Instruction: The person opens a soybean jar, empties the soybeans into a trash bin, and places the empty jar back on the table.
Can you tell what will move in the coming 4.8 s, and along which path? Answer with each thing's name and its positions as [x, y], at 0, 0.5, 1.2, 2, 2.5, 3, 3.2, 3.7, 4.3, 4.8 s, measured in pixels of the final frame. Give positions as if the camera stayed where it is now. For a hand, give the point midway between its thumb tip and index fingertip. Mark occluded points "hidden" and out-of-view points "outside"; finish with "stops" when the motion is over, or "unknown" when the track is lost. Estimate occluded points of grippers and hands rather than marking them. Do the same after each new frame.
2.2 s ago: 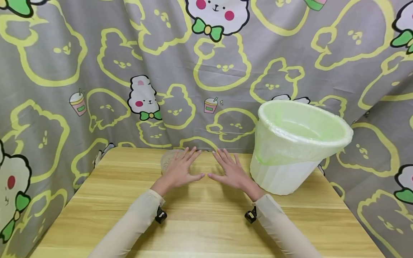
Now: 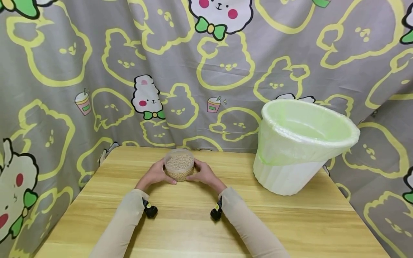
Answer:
clear round plastic jar: [179, 166] [192, 160] [214, 138] [219, 140] [223, 142] [222, 143] [220, 145] [218, 144] [200, 132] [194, 130]
round translucent plastic lid: [179, 161] [192, 153] [216, 130] [223, 135] [226, 138] [226, 138] [226, 140] [227, 137] [230, 134] [234, 143]
left hand: [175, 170] [187, 161] [211, 138] [218, 143] [222, 147] [221, 146] [220, 149] [218, 147] [199, 137] [194, 134]
right hand: [187, 168] [200, 161] [219, 142] [228, 137] [228, 139] [227, 138] [226, 141] [227, 138] [231, 135] [234, 144]

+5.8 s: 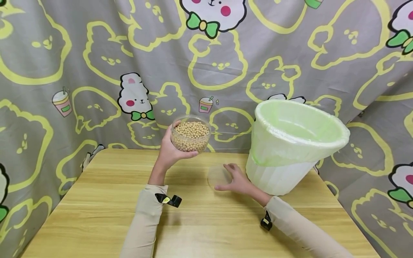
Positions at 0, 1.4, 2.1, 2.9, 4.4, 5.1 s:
clear round plastic jar: [190, 135] [191, 136] [194, 136] [230, 114] [253, 99] [255, 97]
left hand: [187, 137] [187, 138] [191, 137] [227, 114] [250, 97] [254, 95]
right hand: [221, 176] [218, 164] [272, 129] [278, 130] unknown

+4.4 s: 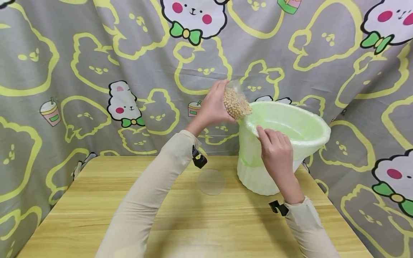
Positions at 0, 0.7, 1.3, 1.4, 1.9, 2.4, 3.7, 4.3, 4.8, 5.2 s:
clear round plastic jar: [236, 101] [238, 99] [240, 99] [242, 99] [245, 99] [248, 99] [252, 101] [256, 102] [261, 102] [263, 104]
left hand: [234, 100] [236, 97] [238, 97] [239, 97] [242, 96] [244, 96] [247, 95] [248, 94] [254, 92] [257, 92]

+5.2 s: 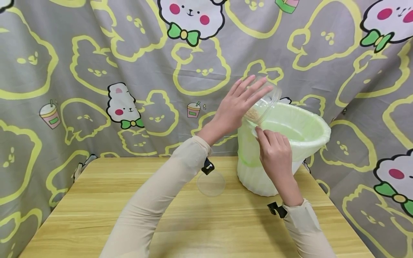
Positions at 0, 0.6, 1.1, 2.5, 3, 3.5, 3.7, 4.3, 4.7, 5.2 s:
clear round plastic jar: [261, 104] [264, 104] [259, 102] [237, 101] [197, 128] [177, 153] [175, 159] [176, 168] [177, 170] [175, 173]
left hand: [255, 93] [256, 93] [254, 91] [234, 103] [193, 130] [172, 154] [171, 159] [172, 168] [174, 171] [171, 175]

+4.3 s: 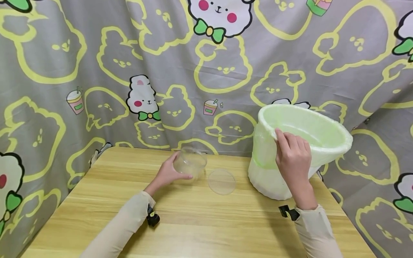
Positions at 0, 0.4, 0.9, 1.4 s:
left hand: [187, 164] [187, 167] [184, 170] [183, 172]

